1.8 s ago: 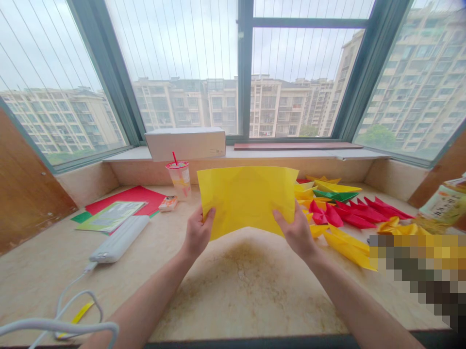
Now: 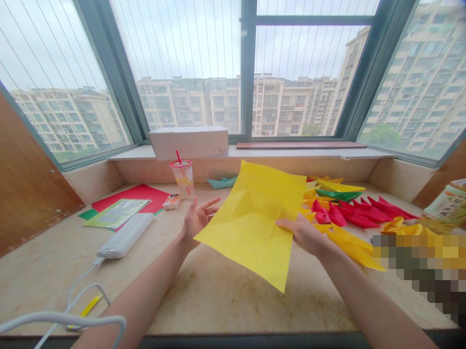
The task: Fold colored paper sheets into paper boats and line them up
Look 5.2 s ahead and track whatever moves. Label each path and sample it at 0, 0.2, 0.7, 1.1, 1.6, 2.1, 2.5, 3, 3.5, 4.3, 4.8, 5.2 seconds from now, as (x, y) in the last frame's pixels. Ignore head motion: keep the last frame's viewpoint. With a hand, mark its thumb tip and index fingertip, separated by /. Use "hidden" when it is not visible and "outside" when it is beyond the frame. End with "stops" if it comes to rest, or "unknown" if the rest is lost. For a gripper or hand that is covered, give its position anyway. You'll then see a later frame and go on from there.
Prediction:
yellow paper sheet: (253, 219) (251, 237) (255, 238) (253, 229) (253, 216) (251, 221) (252, 221) (252, 228) (251, 233) (248, 227) stops
left hand: (203, 198)/(221, 200) (225, 216)/(230, 206) (227, 222)/(228, 215) (223, 222)/(227, 217) (219, 209)/(228, 200) (230, 220)/(233, 204) (231, 220)/(234, 204) (234, 230)/(242, 217) (239, 231)/(246, 223) (238, 225)/(243, 218) (237, 224)/(241, 217) (239, 228)/(246, 220)
right hand: (275, 220)/(267, 210) (272, 224)/(262, 214) (276, 223)/(273, 217) (279, 205)/(271, 203) (275, 210)/(278, 201) (272, 216)/(274, 203) (270, 216)/(268, 208) (271, 220)/(264, 207) (262, 234)/(253, 223) (260, 241)/(253, 219) (262, 250)/(252, 222) (262, 240)/(251, 223)

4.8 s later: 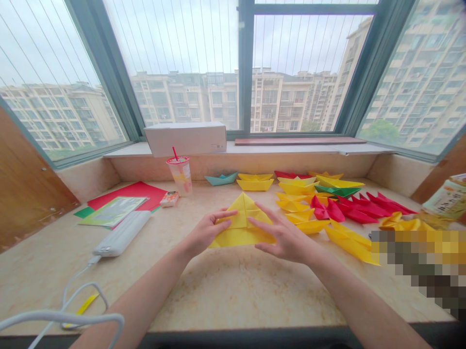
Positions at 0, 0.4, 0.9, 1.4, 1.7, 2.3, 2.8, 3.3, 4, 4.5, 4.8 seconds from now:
yellow paper sheet: (243, 224) (243, 224) (246, 221) (246, 218) (245, 217) (248, 222) (248, 228) (251, 226) (255, 204) (236, 212) (233, 211)
left hand: (234, 221)/(239, 214) (236, 225)/(243, 217) (233, 230)/(245, 222) (238, 238)/(242, 214) (231, 227)/(238, 214) (233, 222)/(241, 220) (235, 224)/(243, 224) (235, 225)/(240, 215) (232, 217)/(230, 218) (226, 217)/(233, 205) (230, 214)/(233, 205)
right hand: (260, 247)/(249, 219) (260, 237)/(249, 220) (263, 227)/(252, 215) (265, 225)/(254, 213) (262, 235)/(250, 218) (263, 225)/(257, 213) (261, 233)/(248, 221) (261, 223)/(261, 202) (271, 207)/(274, 203) (257, 233)/(244, 230) (257, 226)/(253, 210)

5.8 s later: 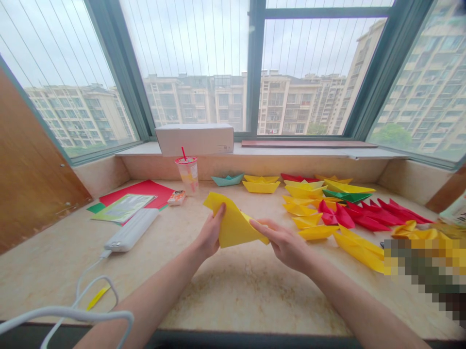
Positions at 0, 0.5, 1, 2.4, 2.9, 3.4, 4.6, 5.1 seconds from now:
yellow paper sheet: (235, 223) (235, 226) (240, 222) (252, 209) (254, 210) (254, 209) (259, 205) (253, 206)
left hand: (226, 204)/(235, 205) (221, 205)/(236, 206) (227, 206)/(233, 201) (220, 202)/(231, 201) (232, 211)/(233, 200) (232, 212)/(228, 212) (230, 213)/(235, 209) (224, 207)/(230, 206)
right hand: (270, 237)/(249, 221) (268, 248)/(248, 234) (266, 243)/(251, 229) (280, 213)/(276, 220) (280, 212)/(271, 215) (281, 210)/(281, 202) (297, 216)/(282, 205) (279, 230)/(275, 211)

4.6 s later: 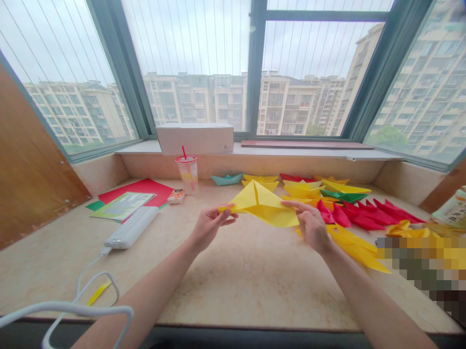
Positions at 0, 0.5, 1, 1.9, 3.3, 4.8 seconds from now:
left hand: (230, 211)/(235, 207) (224, 205)/(229, 204) (226, 207)/(231, 206) (236, 216)/(241, 214) (230, 210)/(227, 202) (230, 206)/(231, 205)
right hand: (295, 215)/(281, 203) (277, 229)/(274, 210) (286, 211)/(282, 219) (278, 215)/(275, 212) (281, 209)/(285, 204) (285, 206)/(278, 212)

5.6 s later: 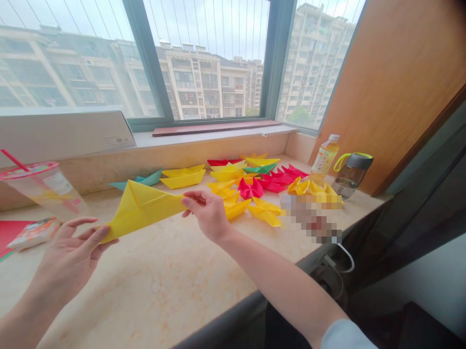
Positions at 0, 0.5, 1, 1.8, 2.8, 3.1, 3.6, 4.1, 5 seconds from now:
yellow paper sheet: (141, 209) (142, 204) (143, 203) (161, 191) (151, 225) (153, 230) (170, 241) (145, 229) (155, 225)
right hand: (181, 199)/(183, 196) (169, 212)/(171, 192) (184, 202)/(177, 191) (189, 203)/(182, 197) (175, 217)/(178, 197) (170, 223)/(171, 226) (177, 217)/(180, 227) (163, 248)/(158, 225) (172, 229)/(166, 222)

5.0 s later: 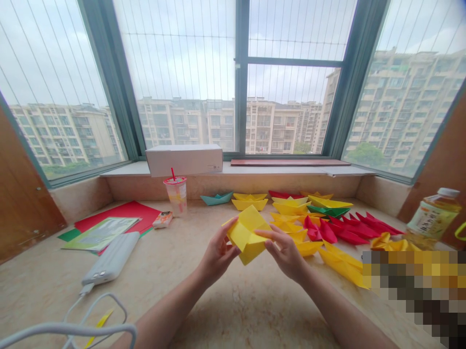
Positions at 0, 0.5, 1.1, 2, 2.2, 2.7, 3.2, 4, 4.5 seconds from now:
yellow paper sheet: (250, 234) (251, 236) (251, 251) (251, 241) (251, 240) (256, 257) (257, 255) (256, 252) (253, 244)
left hand: (241, 246)/(238, 220) (241, 241)/(246, 238) (242, 237)/(243, 243) (253, 256)/(259, 252) (254, 256)/(259, 272) (256, 259)/(257, 259) (258, 276)/(259, 237) (252, 269)/(257, 238) (240, 235)/(250, 241)
right hand: (263, 241)/(255, 234) (264, 240)/(260, 226) (258, 239)/(253, 232) (255, 243)/(256, 231) (256, 243)/(255, 240) (261, 236)/(257, 235) (263, 231)/(267, 232) (268, 227)/(267, 229) (267, 229)/(261, 227)

